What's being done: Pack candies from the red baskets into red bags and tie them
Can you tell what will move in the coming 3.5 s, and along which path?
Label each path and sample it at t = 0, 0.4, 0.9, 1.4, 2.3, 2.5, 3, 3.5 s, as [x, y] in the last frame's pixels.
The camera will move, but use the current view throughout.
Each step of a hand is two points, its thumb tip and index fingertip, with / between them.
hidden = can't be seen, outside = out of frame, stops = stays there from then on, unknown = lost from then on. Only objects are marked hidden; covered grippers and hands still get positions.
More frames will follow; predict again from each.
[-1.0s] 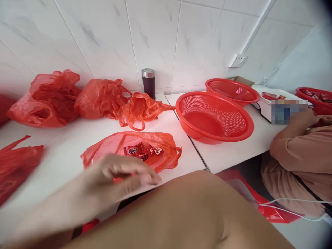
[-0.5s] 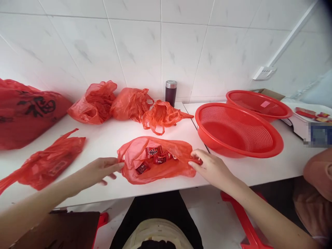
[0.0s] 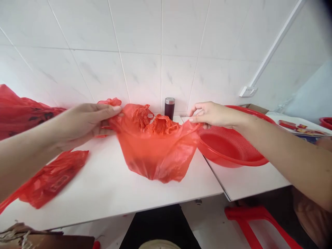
red plastic bag: [155, 151] [158, 142] [143, 158] [148, 149] [151, 152] [148, 156] [153, 160] [152, 159]
left hand: [120, 106]/[122, 115] [119, 98]/[130, 103] [155, 115]/[144, 129] [148, 137]/[151, 140] [127, 147]/[129, 154] [140, 139]/[141, 144] [143, 143]/[142, 147] [142, 144]/[141, 146]
right hand: [193, 114]/[196, 109] [179, 100]/[183, 93] [137, 107]/[137, 101] [149, 125]/[147, 124] [165, 135]/[170, 140] [152, 148]/[160, 145] [170, 150]/[170, 150] [171, 152]/[168, 153]

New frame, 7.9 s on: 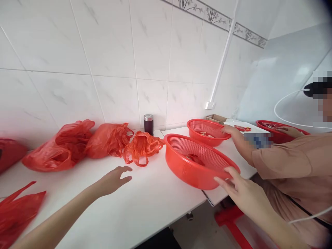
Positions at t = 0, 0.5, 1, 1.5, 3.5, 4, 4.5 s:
red plastic bag: [140, 148] [141, 148] [129, 151] [125, 178] hidden hidden [152, 190]
red plastic basket: [201, 163] [202, 151] stops
handful of wrapped candies: [195, 159] [199, 152] [199, 152] [199, 152] [196, 151] [199, 153] [186, 138]
left hand: [131, 176]/[132, 171] [137, 158]/[137, 160] [116, 144]/[120, 148] [96, 160]/[94, 165] unknown
right hand: [219, 179]/[223, 175] [182, 175]/[181, 165] [145, 161]/[144, 156] [162, 165]/[160, 168] [188, 152]/[185, 150] [201, 159]/[199, 154] [186, 145]/[185, 141]

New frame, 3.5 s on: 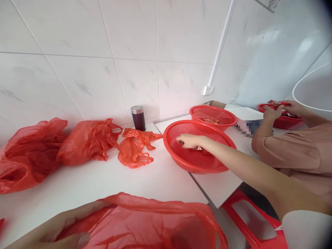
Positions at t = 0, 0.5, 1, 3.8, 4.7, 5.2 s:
red plastic bag: hidden hidden [139, 210] [101, 213] outside hidden
handful of wrapped candies: [195, 147] [198, 147] [182, 135] hidden hidden hidden
right hand: [185, 148]/[182, 146] [200, 155]/[198, 149] [183, 145]/[181, 139] [162, 137]/[148, 123] outside [18, 197]/[27, 184]

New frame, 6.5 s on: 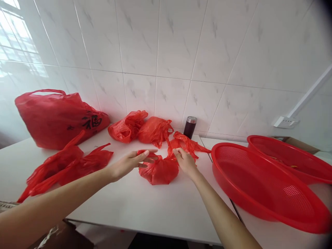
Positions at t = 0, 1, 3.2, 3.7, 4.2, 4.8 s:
red plastic bag: [159, 170] [157, 169] [88, 167] [86, 164] stops
left hand: [150, 155]/[158, 154] [152, 157]/[152, 161] [93, 165]/[83, 167] [135, 164]/[136, 158] outside outside
right hand: [174, 152]/[174, 156] [177, 167]/[172, 163] [176, 162]/[178, 160] [154, 179]/[152, 177] [130, 189]/[126, 186] [129, 188]/[127, 184]

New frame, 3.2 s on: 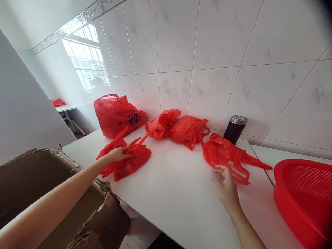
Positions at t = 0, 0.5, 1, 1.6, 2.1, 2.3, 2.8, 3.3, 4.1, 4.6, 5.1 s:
red plastic bag: [224, 156] [224, 156] [224, 156] [224, 156] [224, 156] [224, 156] [224, 156] [224, 156] [219, 153] [218, 170] [226, 202]
left hand: [133, 156]/[127, 156] [166, 165]/[167, 158] outside outside outside outside outside outside [215, 170]/[209, 176] [203, 163]/[200, 166] [218, 174]/[219, 178]
right hand: [212, 171]/[215, 170] [185, 184]/[183, 180] [160, 186]/[157, 181] [159, 185]/[158, 180] [160, 184]/[158, 180] [163, 183]/[159, 181] [161, 184]/[159, 181] [161, 185]/[159, 182] [225, 164]/[224, 159] [258, 172]/[258, 174] [231, 168]/[228, 168]

